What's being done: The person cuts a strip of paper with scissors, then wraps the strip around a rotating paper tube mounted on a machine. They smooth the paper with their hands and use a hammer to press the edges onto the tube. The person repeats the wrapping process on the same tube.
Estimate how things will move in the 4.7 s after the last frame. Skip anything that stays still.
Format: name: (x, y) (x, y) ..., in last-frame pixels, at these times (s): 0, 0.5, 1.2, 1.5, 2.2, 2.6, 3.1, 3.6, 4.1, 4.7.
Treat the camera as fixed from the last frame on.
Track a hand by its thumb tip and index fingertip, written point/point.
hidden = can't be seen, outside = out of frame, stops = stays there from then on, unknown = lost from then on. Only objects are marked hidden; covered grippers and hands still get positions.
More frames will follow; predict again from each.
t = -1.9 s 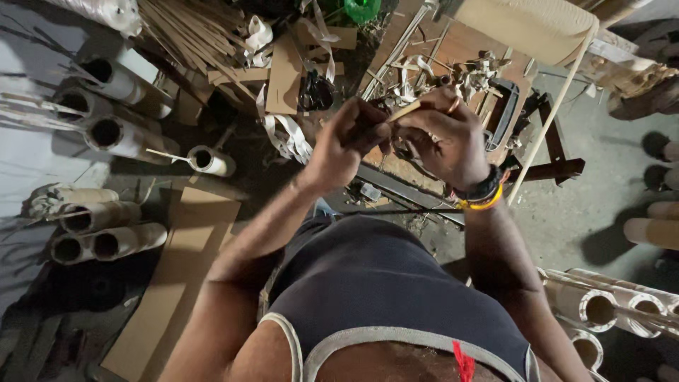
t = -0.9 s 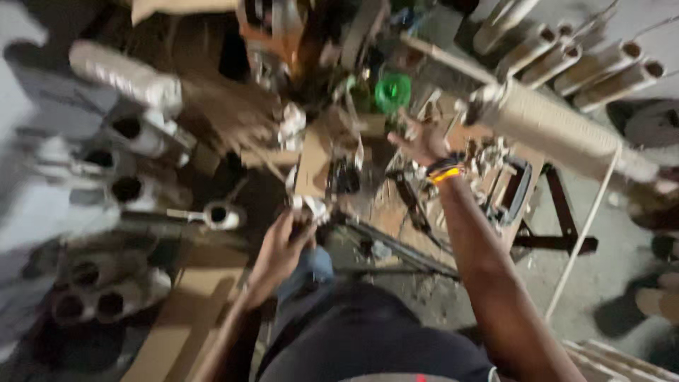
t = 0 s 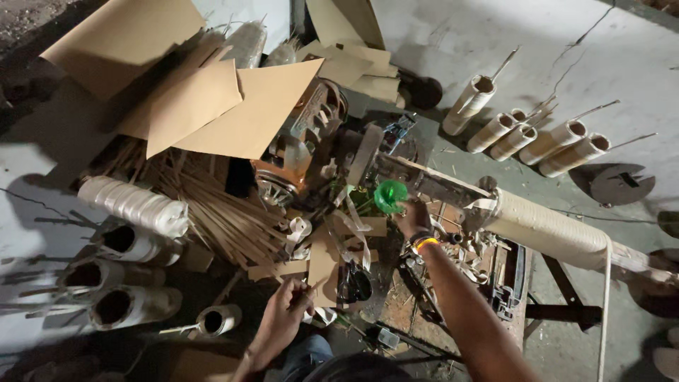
thin brown paper strip: (315, 286) (350, 281) (424, 380) outside (454, 355) (519, 369) outside (519, 375) (495, 368) (375, 343)
long white tape strip: hidden hidden hidden hidden (302, 339) (302, 339) (316, 332) (320, 337) (300, 343) outside
left hand: (313, 294)/(309, 295) (344, 291)/(338, 290) outside outside (432, 372)/(435, 361) (321, 299)/(289, 296) (321, 298)/(310, 296) (310, 299)/(302, 296) (285, 279)/(289, 282) outside/(354, 358)
right hand: (387, 210)/(393, 199) (388, 240)/(388, 243) outside/(433, 381) outside (476, 349)/(474, 345) (546, 369)/(549, 362) outside/(563, 373) (542, 368)/(542, 365) (523, 366)/(525, 359) (374, 297)/(361, 296)

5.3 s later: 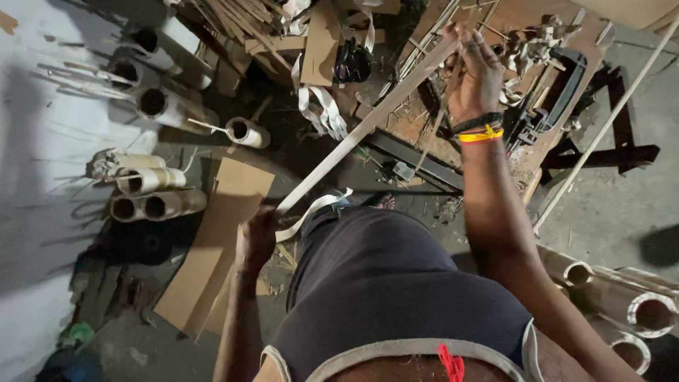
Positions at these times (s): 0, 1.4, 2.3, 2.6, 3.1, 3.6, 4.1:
long white tape strip: (345, 146) (412, 127) (428, 107) (425, 110) (433, 107) (422, 94) (387, 109)
left hand: (275, 214)/(275, 213) (415, 125)/(425, 109) (415, 124)/(425, 87) (410, 122)/(428, 82) (406, 132)/(441, 102) (407, 116)/(412, 83) (418, 124)/(414, 89)
right hand: (466, 39)/(463, 26) (444, 128)/(447, 107) (439, 138)/(441, 136) (441, 137)/(434, 126) (440, 131)/(430, 120) (447, 126)/(445, 102) (437, 125)/(424, 126)

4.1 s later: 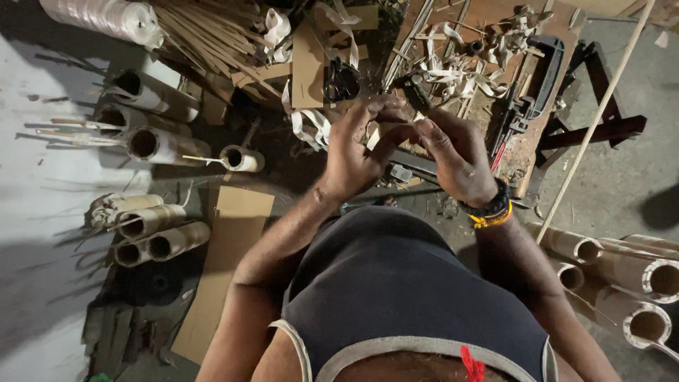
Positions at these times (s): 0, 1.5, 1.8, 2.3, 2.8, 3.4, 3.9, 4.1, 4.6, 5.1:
thin brown paper strip: (419, 118) hidden hidden hidden hidden hidden hidden (560, 166) hidden hidden
long white tape strip: (376, 136) (384, 135) (420, 127) (524, 112) (666, 165) (581, 161) (535, 133) (540, 112) (540, 90) (529, 89)
left hand: (406, 133)/(397, 101) (411, 126)/(409, 119) (423, 128)/(423, 124) (473, 153)/(482, 133) (536, 138)/(556, 130) (571, 177)/(596, 166) (545, 116)/(558, 118) (558, 90)/(550, 93) (581, 44)/(568, 48) (594, 33)/(584, 42)
right hand: (425, 130)/(412, 132) (435, 126)/(423, 122) (438, 135)/(430, 129) (616, 95)/(610, 84) outside (578, 151)/(577, 145) (569, 118)/(557, 121) (593, 102)/(579, 103) (605, 68)/(597, 73) (615, 57)/(603, 65)

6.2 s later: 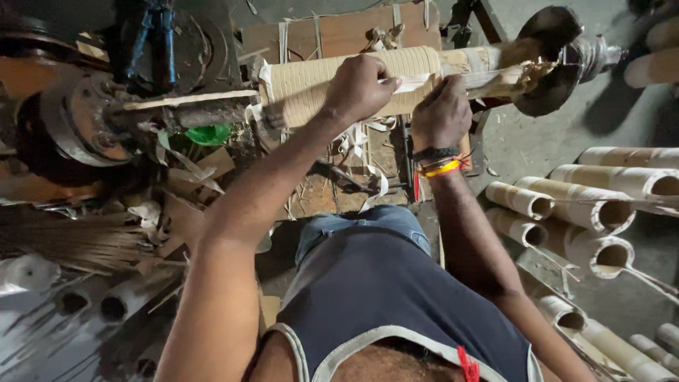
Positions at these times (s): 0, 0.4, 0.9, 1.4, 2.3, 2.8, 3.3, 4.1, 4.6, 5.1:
thin brown paper strip: hidden hidden (436, 183) hidden hidden hidden hidden hidden (436, 158) (438, 143)
long white tape strip: (408, 84) (411, 84) (399, 86) (394, 86) outside outside (558, 180) (439, 55) (427, 66) (426, 74)
left hand: (401, 83)/(387, 84) (399, 83)/(388, 87) (374, 88)/(366, 93) (369, 88)/(359, 92) outside unknown
right hand: (443, 76)/(445, 84) (449, 67)/(441, 74) (447, 72)/(448, 75) (445, 72)/(447, 64) (420, 67)/(421, 57) (410, 55)/(420, 47) (438, 27)/(440, 26) (462, 34)/(437, 55) (435, 66)/(438, 58) (436, 64)/(421, 66)

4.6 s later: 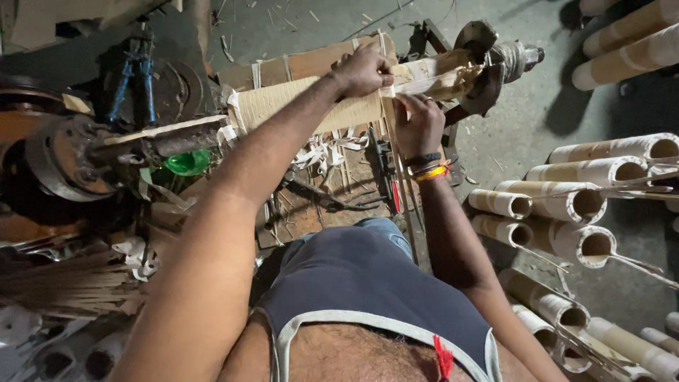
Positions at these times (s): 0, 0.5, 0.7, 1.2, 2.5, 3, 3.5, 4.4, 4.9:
thin brown paper strip: (410, 175) (409, 161) (402, 163) (401, 163) (397, 159) (395, 159) (392, 160) (385, 163) (384, 161)
long white tape strip: (389, 95) (389, 103) (394, 114) (396, 137) (341, 130) (342, 132) (339, 141) (355, 141) (336, 137)
left hand: (402, 83)/(396, 77) (406, 83)/(397, 78) (404, 75)/(397, 66) (387, 126)/(387, 106) (328, 134)/(322, 148) (333, 138)/(326, 155) (325, 157)/(321, 171) (343, 160)/(338, 180) (315, 156)/(312, 174)
right hand: (396, 95)/(397, 88) (396, 93)/(384, 96) (387, 90)/(381, 96) (390, 95)/(386, 105) (385, 94)/(391, 111) (383, 95)/(384, 105) (379, 102)/(380, 102) (378, 113)/(376, 107) (375, 110)/(375, 108)

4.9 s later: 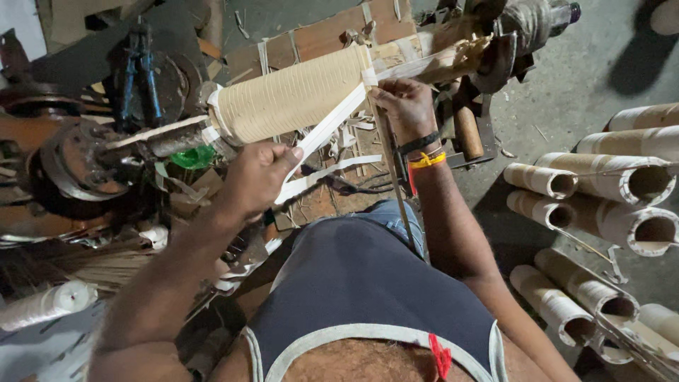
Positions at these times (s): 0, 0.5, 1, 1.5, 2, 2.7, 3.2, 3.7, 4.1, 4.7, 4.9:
long white tape strip: (324, 129) (331, 132) (340, 134) (344, 133) (389, 134) (434, 126) (407, 183) (400, 159) (386, 154) (430, 177) (394, 179)
left hand: (300, 152)/(301, 171) (315, 158)/(314, 173) (326, 160)/(324, 174) (330, 166)/(330, 179) (411, 168)/(403, 179) (449, 153)/(433, 159) (373, 100)/(380, 118) (388, 106)/(387, 114) (385, 114)/(381, 123) stops
right hand: (374, 91)/(375, 89) (370, 73)/(376, 72) (376, 71)/(376, 68) (376, 86)/(377, 83) (362, 118)/(385, 108) (386, 98)/(387, 110) (390, 108)/(375, 125) (418, 116)/(397, 116) (483, 113)/(488, 92) (530, 128)/(521, 124) (504, 145)/(505, 144)

